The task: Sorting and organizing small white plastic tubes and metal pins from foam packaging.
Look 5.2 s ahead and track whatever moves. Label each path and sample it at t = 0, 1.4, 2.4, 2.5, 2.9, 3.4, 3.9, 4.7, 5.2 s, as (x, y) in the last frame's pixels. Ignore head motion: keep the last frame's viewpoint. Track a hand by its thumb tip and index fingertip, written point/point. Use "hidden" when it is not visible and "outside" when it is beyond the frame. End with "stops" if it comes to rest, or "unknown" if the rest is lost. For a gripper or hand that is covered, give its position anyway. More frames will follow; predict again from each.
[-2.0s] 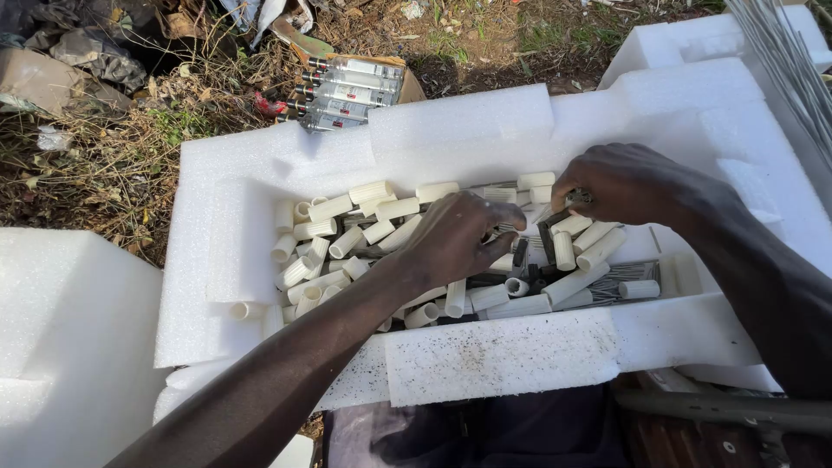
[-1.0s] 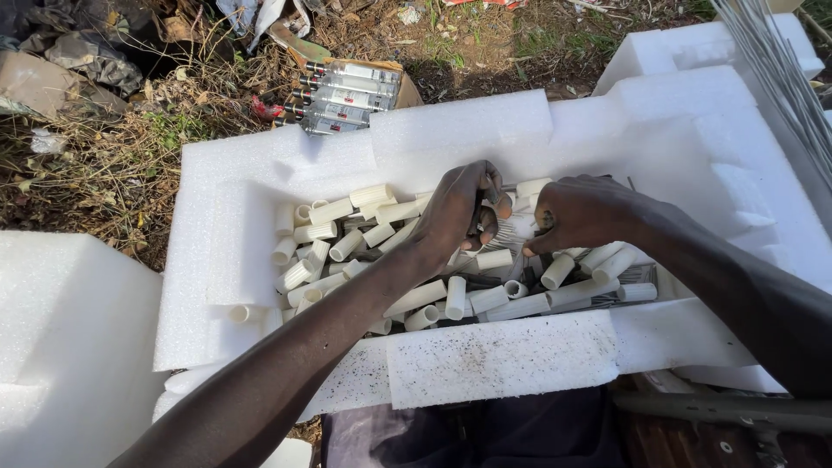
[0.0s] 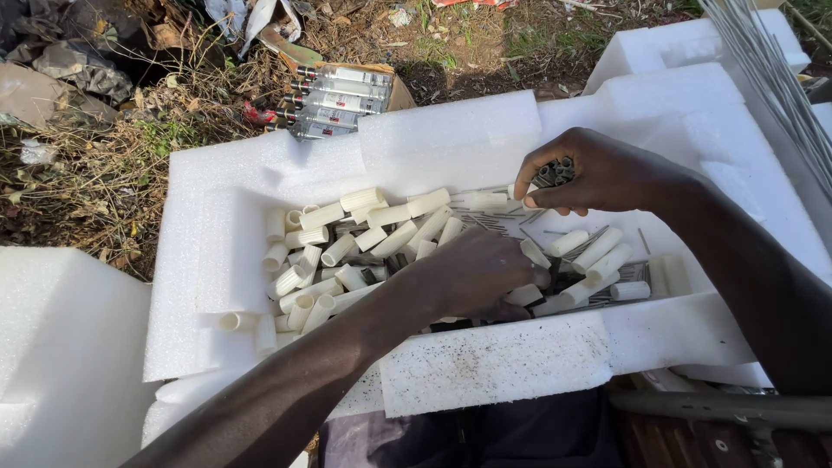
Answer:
bunch of short dark tubes: (553, 173) (537, 181) (564, 183) (563, 168) (499, 193) (488, 202) (480, 214) (446, 193) (409, 201)
left hand: (524, 316)/(517, 285) (472, 258)/(474, 241) (522, 214)/(541, 224) (526, 203)/(536, 213) (474, 165)/(507, 197) (466, 162)/(515, 193) (459, 160)/(506, 195) (444, 147)/(467, 169) (419, 160)/(429, 173)
right hand: (532, 203)/(514, 198) (514, 213)/(516, 215) (549, 218)/(550, 214) (543, 203)/(534, 206) (477, 185)/(470, 188) (469, 159)/(460, 134) (464, 143)/(450, 150) (424, 141)/(427, 152) (414, 134)/(423, 151)

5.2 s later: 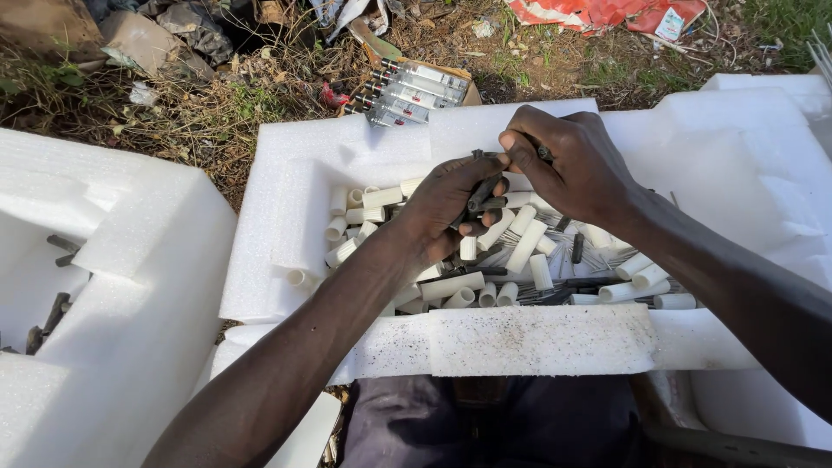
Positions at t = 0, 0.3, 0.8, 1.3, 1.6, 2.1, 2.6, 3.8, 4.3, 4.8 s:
bunch of short dark tubes: (484, 192) (326, 188) outside hidden hidden hidden hidden hidden hidden hidden
left hand: (503, 156)/(508, 170) (339, 135)/(356, 142) outside (264, 224)/(273, 202) (380, 300)/(380, 292) (328, 282)/(357, 285) (374, 201)/(388, 197) (376, 219)/(379, 203) (383, 218)/(388, 213) (375, 212)/(375, 216)
right hand: (505, 132)/(507, 149) (484, 192)/(495, 196) (473, 234)/(497, 234) (483, 242)/(489, 240) (451, 199)/(428, 204) (430, 254)/(413, 272) (516, 230)/(503, 243) (422, 219)/(420, 209) (421, 226)/(424, 212) (410, 234)/(427, 225)

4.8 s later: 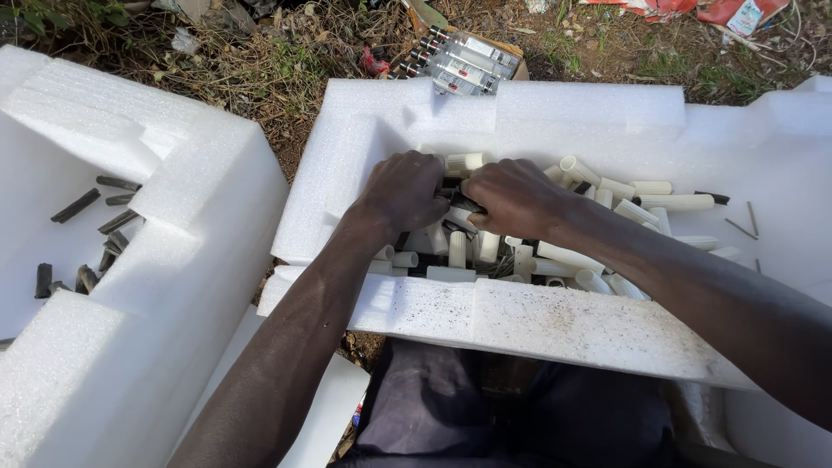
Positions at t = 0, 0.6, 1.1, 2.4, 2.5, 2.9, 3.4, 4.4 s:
bunch of short dark tubes: (465, 198) (470, 202) (462, 216) (505, 190) (509, 171) (513, 170) (510, 159) (502, 166)
left hand: (434, 189)/(434, 193) (455, 125)/(453, 156) (419, 183)/(425, 190) (445, 180)/(456, 177) (448, 198)/(443, 193) (466, 196)/(452, 194) (479, 164)/(492, 187) (471, 123)/(517, 173)
right hand: (466, 216)/(485, 209) (450, 204)/(443, 205) (457, 227)/(456, 208) (474, 164)/(472, 188) (497, 141)/(488, 165) (505, 130)/(496, 151) (500, 120)/(494, 146) (507, 108)/(483, 122)

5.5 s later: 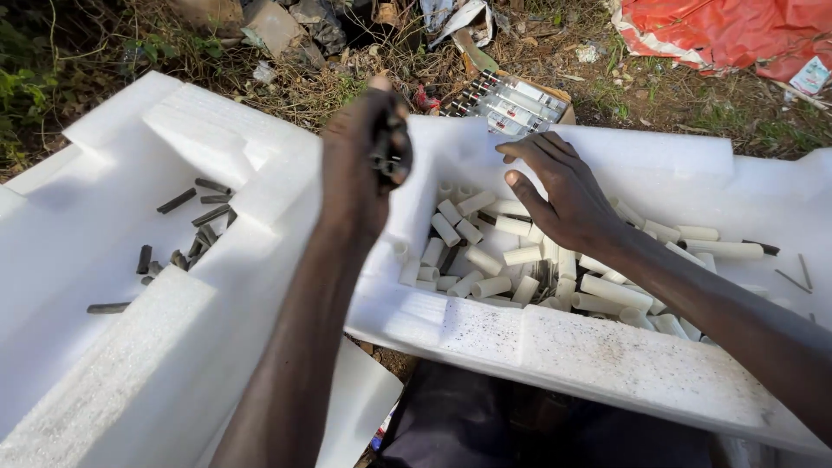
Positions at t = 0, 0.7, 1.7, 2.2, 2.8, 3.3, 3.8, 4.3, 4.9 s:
bunch of short dark tubes: hidden hidden hidden hidden (492, 239) (502, 206) (509, 213) (497, 232) (500, 238)
left hand: (382, 81)/(397, 117) (291, 163)/(289, 144) (455, 226)/(467, 226) (454, 227)/(459, 222) (455, 241)/(456, 235) (502, 195)/(494, 189) (461, 220)/(466, 224) (449, 237)/(456, 233) (448, 248)/(456, 223)
right hand: (510, 174)/(499, 153) (503, 231)/(471, 202) (475, 251)/(477, 238) (504, 234)/(474, 201) (493, 238)/(478, 224) (483, 217)/(476, 191) (492, 218)/(484, 214) (492, 238)/(474, 215) (511, 241)/(501, 234)

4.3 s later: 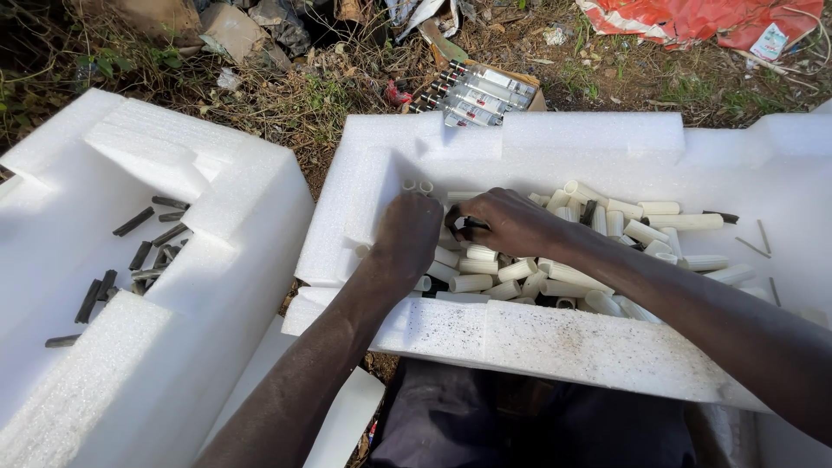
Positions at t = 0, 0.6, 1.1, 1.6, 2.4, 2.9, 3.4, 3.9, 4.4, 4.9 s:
bunch of short dark tubes: (465, 224) (471, 229) (491, 214) (485, 197) (454, 235) (445, 222) (469, 198) (512, 177) (516, 166) (497, 157)
left hand: (420, 232)/(427, 228) (419, 244)/(425, 218) (418, 242)/(423, 229) (419, 191)/(432, 175) (428, 205)/(435, 210) (426, 188)/(435, 175) (450, 211)/(453, 212) (484, 212)/(490, 204) (489, 214)/(485, 200) (496, 178)/(487, 183)
right hand: (461, 229)/(441, 209) (481, 231)/(471, 224) (463, 185)/(475, 210) (465, 180)/(462, 202) (454, 235)/(461, 241) (455, 229)/(462, 230) (464, 208)/(449, 185) (476, 151)/(485, 171) (483, 142)/(482, 171) (469, 134)/(482, 157)

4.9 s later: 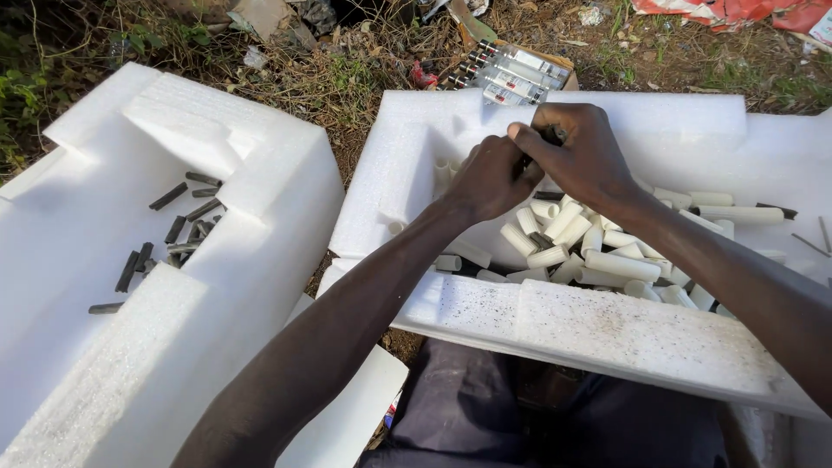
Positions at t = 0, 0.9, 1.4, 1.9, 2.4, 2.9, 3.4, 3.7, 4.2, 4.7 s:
bunch of short dark tubes: (541, 146) (525, 149) (529, 165) (514, 193) (520, 180) (525, 170) (362, 110) outside (128, 272) hidden
left hand: (536, 167)/(526, 172) (531, 161)/(534, 150) (521, 145)/(508, 127) (510, 118)/(550, 167) (524, 123)/(553, 167) (523, 122)/(552, 162) (344, 49)/(376, 61) outside (126, 199)/(102, 200) (469, 184)/(487, 168)
right hand: (512, 120)/(524, 144) (530, 112)/(524, 132) (528, 129)/(517, 141) (505, 132)/(507, 140) (477, 174)/(465, 164) (450, 267)/(400, 255) (483, 168)/(461, 120) (471, 197)/(448, 164) (488, 172)/(467, 161) (524, 176)/(510, 177)

